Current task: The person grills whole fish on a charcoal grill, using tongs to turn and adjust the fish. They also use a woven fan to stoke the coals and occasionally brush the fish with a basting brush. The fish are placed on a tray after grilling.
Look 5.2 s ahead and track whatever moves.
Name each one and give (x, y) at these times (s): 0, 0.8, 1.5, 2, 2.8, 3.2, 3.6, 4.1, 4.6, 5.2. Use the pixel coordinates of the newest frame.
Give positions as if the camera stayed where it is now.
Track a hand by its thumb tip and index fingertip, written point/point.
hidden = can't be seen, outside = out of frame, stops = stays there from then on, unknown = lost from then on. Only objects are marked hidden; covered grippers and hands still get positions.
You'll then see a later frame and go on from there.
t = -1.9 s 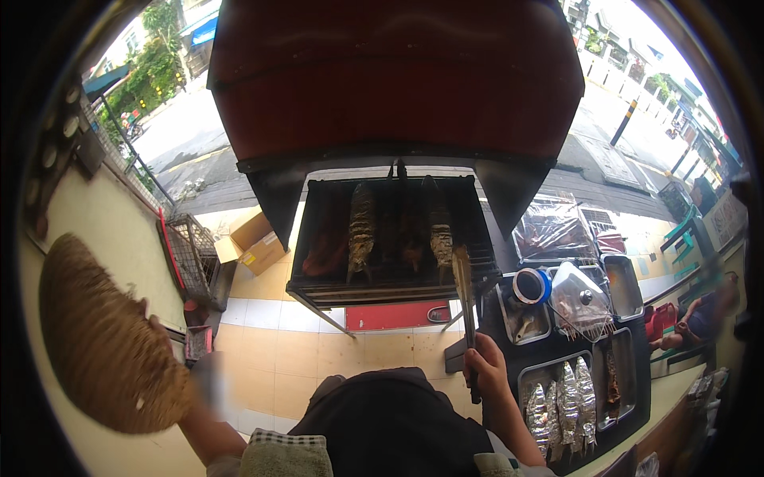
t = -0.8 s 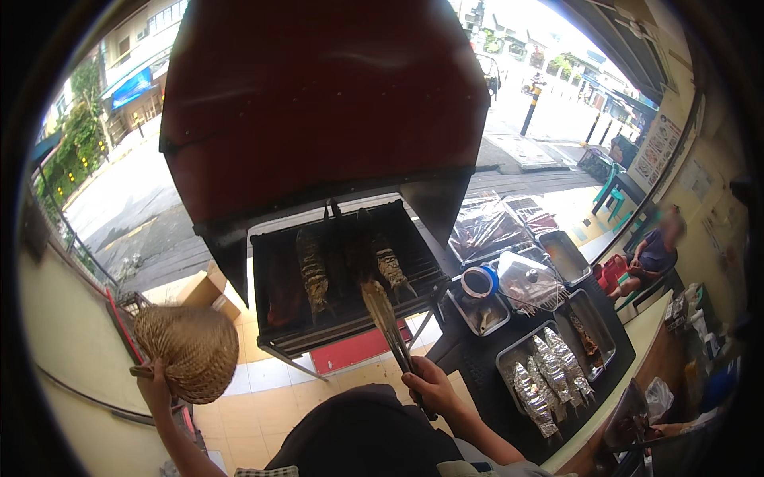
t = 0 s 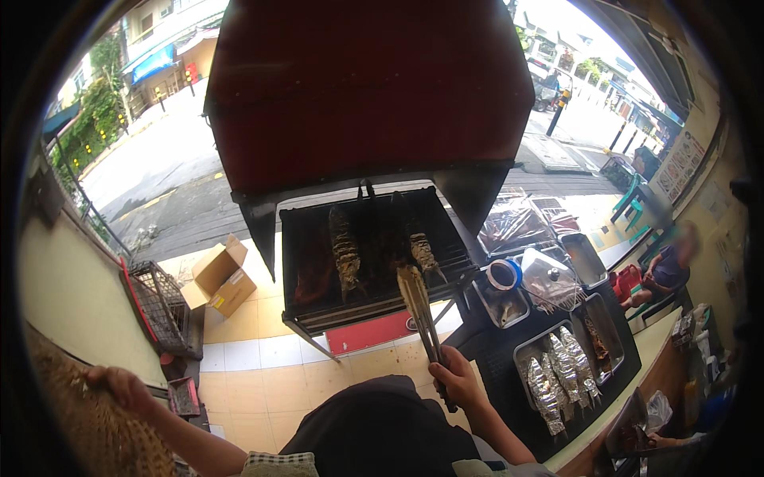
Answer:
woven hand fan: (90, 423) (178, 337) (121, 334) (111, 326) (187, 335) (111, 361) (128, 428) (124, 444) (107, 415) (185, 366)
metal tongs: (426, 330) (494, 354) (535, 330) (535, 330) (535, 330) (535, 330) hidden hidden hidden hidden
basting brush: (505, 310) (505, 310) (505, 310) (505, 310) (506, 309) (503, 307) (517, 270) (515, 292) (471, 271) (323, 218)
left hand: (92, 381)/(90, 357) (139, 343)/(143, 336) (93, 403)/(95, 377) (97, 396)/(96, 375) (146, 336)/(150, 334) (126, 357)/(131, 351) (130, 357)/(135, 334) (115, 393)/(126, 388) (111, 363)/(117, 355) (156, 385)/(142, 365)
right hand: (429, 367)/(431, 355) (495, 352)/(486, 359) (500, 346)/(512, 340) (417, 409)/(387, 396) (491, 328)/(502, 318) (498, 308)/(502, 309) (519, 262)/(521, 271) (530, 299)/(522, 300) (506, 277)/(494, 276) (330, 227)/(333, 222)

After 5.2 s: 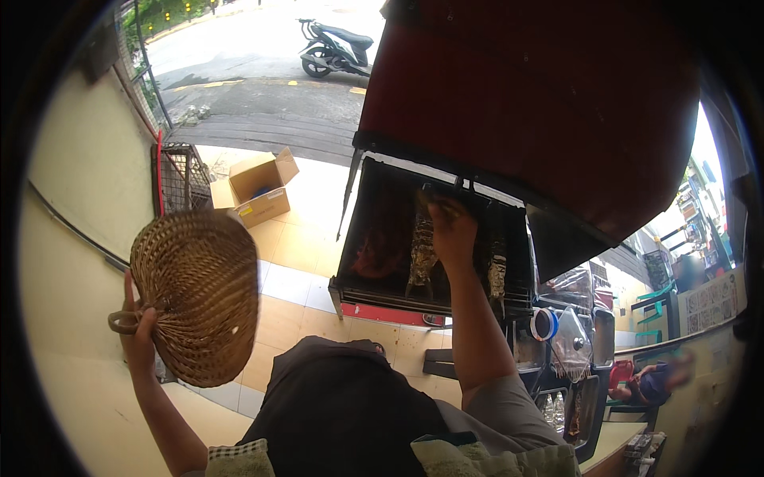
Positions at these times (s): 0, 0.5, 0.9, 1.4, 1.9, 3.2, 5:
woven hand fan: (195, 298) (266, 407) (216, 445) (195, 454) (197, 460) (128, 347) (290, 350)
basting brush: (429, 200) (405, 179) (417, 210) (442, 221) (436, 217) (388, 283) (454, 356)
left hand: (153, 315)/(142, 281) (277, 392)/(265, 388) outside/(115, 396) outside/(123, 327) outside/(128, 329) (109, 368)/(114, 354) (263, 353)/(256, 350)
right hand: (426, 209)/(429, 205) (387, 191)/(393, 186) (431, 209)/(431, 204) (460, 223)/(459, 217) (453, 220)/(451, 213) (392, 288)/(396, 275) (460, 354)/(463, 352)

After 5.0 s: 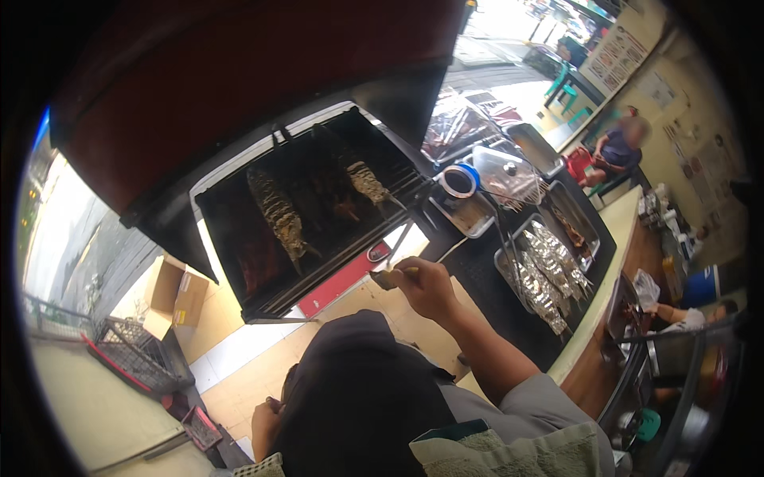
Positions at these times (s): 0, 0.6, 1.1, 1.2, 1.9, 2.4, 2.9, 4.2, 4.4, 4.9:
woven hand fan: (289, 384) (321, 368) (167, 447) (163, 452) outside (138, 443) (147, 445) outside (152, 435) outside
metal tongs: (507, 244) (507, 244) (501, 243) (506, 252) (438, 260) (349, 262) (311, 274) (328, 271) (308, 287) (327, 294)
basting brush: (394, 277) (473, 221) (472, 214) stops
left hand: (274, 406)/(268, 408) (318, 395)/(308, 397) (182, 432)/(185, 428) (166, 419)/(170, 413) (135, 418)/(134, 405) (154, 435)/(150, 426) (153, 450)/(155, 424) outside (163, 465)/(154, 446) outside/(165, 465)
right hand: (391, 274)/(393, 269) (489, 231)/(495, 228) (502, 266)/(512, 258) (498, 265)/(504, 260) (468, 278)/(425, 296) (380, 275)/(390, 288) (319, 281)/(339, 292) (332, 268)/(337, 283) (334, 298)/(340, 288) (333, 289)/(339, 305)

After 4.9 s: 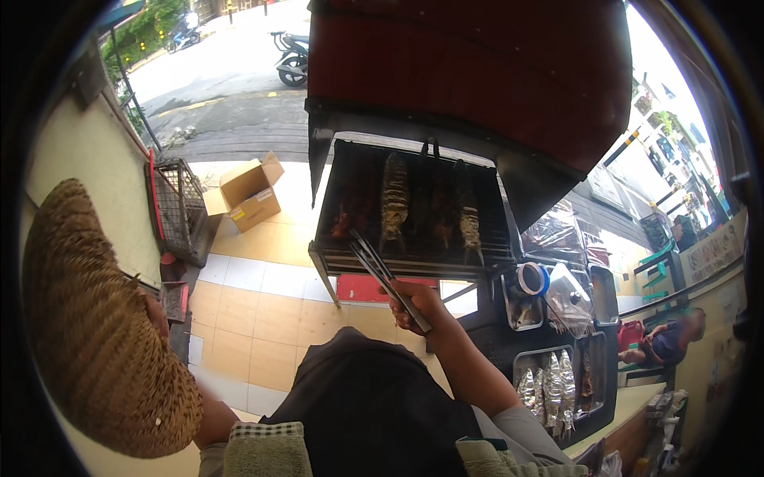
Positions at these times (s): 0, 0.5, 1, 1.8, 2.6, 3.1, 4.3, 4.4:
woven hand fan: (105, 334) (91, 342) (100, 295) (174, 230) (185, 225) (181, 221) (133, 219) (127, 228)
metal tongs: (388, 280) (376, 290) (393, 252) (401, 296) (363, 204) (374, 223) (496, 323) (505, 322)
left hand: (131, 291)/(143, 277) (102, 289)/(102, 287) (110, 264)/(127, 255) (147, 229)/(152, 222) (158, 248)/(157, 240) (147, 248)/(145, 237) (87, 265)/(102, 246) (60, 303)/(69, 273)
right hand: (394, 281)/(388, 296) (388, 304)/(388, 317) (396, 254)/(390, 267) (399, 306)/(401, 317) (373, 216)/(383, 210) (372, 231)/(387, 227) (489, 359)/(480, 354) (497, 354)/(486, 351)

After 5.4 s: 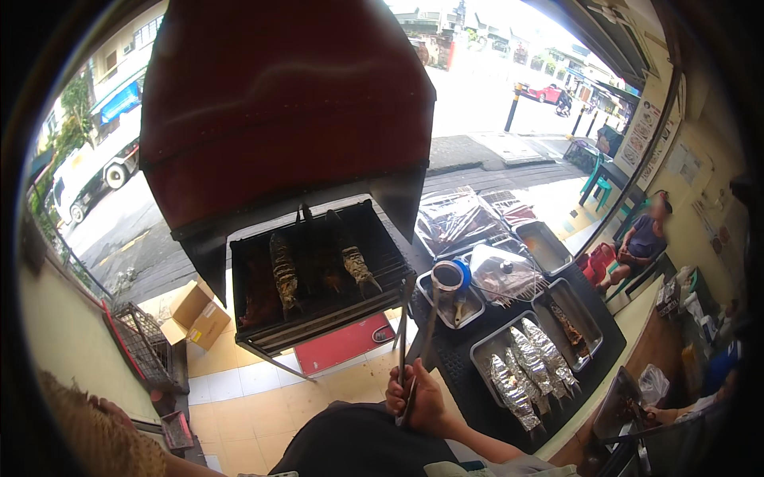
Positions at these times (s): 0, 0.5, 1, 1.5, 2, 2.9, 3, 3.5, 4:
woven hand fan: (95, 439) (95, 411) (101, 394) (145, 370) (158, 368) (95, 409) (163, 390) (174, 393) (181, 394)
metal tongs: (413, 346) (406, 321) (411, 331) (407, 338) (397, 338) (408, 334) (407, 336) (402, 335) (398, 336)
left hand: (92, 394)/(97, 380) (107, 388)/(114, 385) (118, 414)/(125, 407) (119, 388)/(122, 386) (126, 388)/(129, 386) (100, 398)/(105, 391) (129, 384)/(132, 387) (139, 395)/(141, 393) (135, 416)/(138, 404)
right hand: (421, 355)/(398, 372) (428, 348)/(395, 361) (425, 351)/(400, 359) (421, 355)/(398, 363) (410, 365)/(393, 369) (419, 360)/(397, 362) (418, 362)/(398, 365) (408, 363)/(399, 360) (403, 359)/(402, 355)

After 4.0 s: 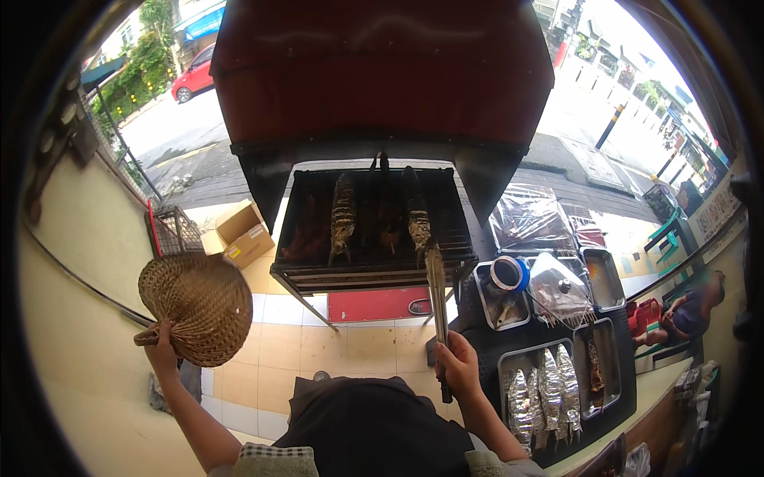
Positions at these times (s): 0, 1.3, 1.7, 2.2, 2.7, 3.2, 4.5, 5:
woven hand fan: (197, 308) (174, 259) (188, 257) (187, 251) (182, 256) (171, 255) (146, 265) (152, 276)
metal tongs: (439, 320) (345, 241) (356, 237) (361, 246) (345, 240) (343, 229) (397, 262) (395, 271)
left hand: (141, 319)/(149, 308) (136, 284)/(143, 273) (143, 276)/(153, 269) (143, 273)/(150, 267) (136, 279)/(145, 271) (135, 275)/(145, 268) (123, 272)/(129, 268) (133, 278)/(135, 273)
right hand: (435, 345)/(435, 340) (339, 249)/(368, 248) (348, 239)/(369, 238) (359, 257)/(374, 260) (347, 256)/(369, 249) (343, 246)/(361, 244) (395, 288)/(399, 284) (393, 297)/(397, 290)

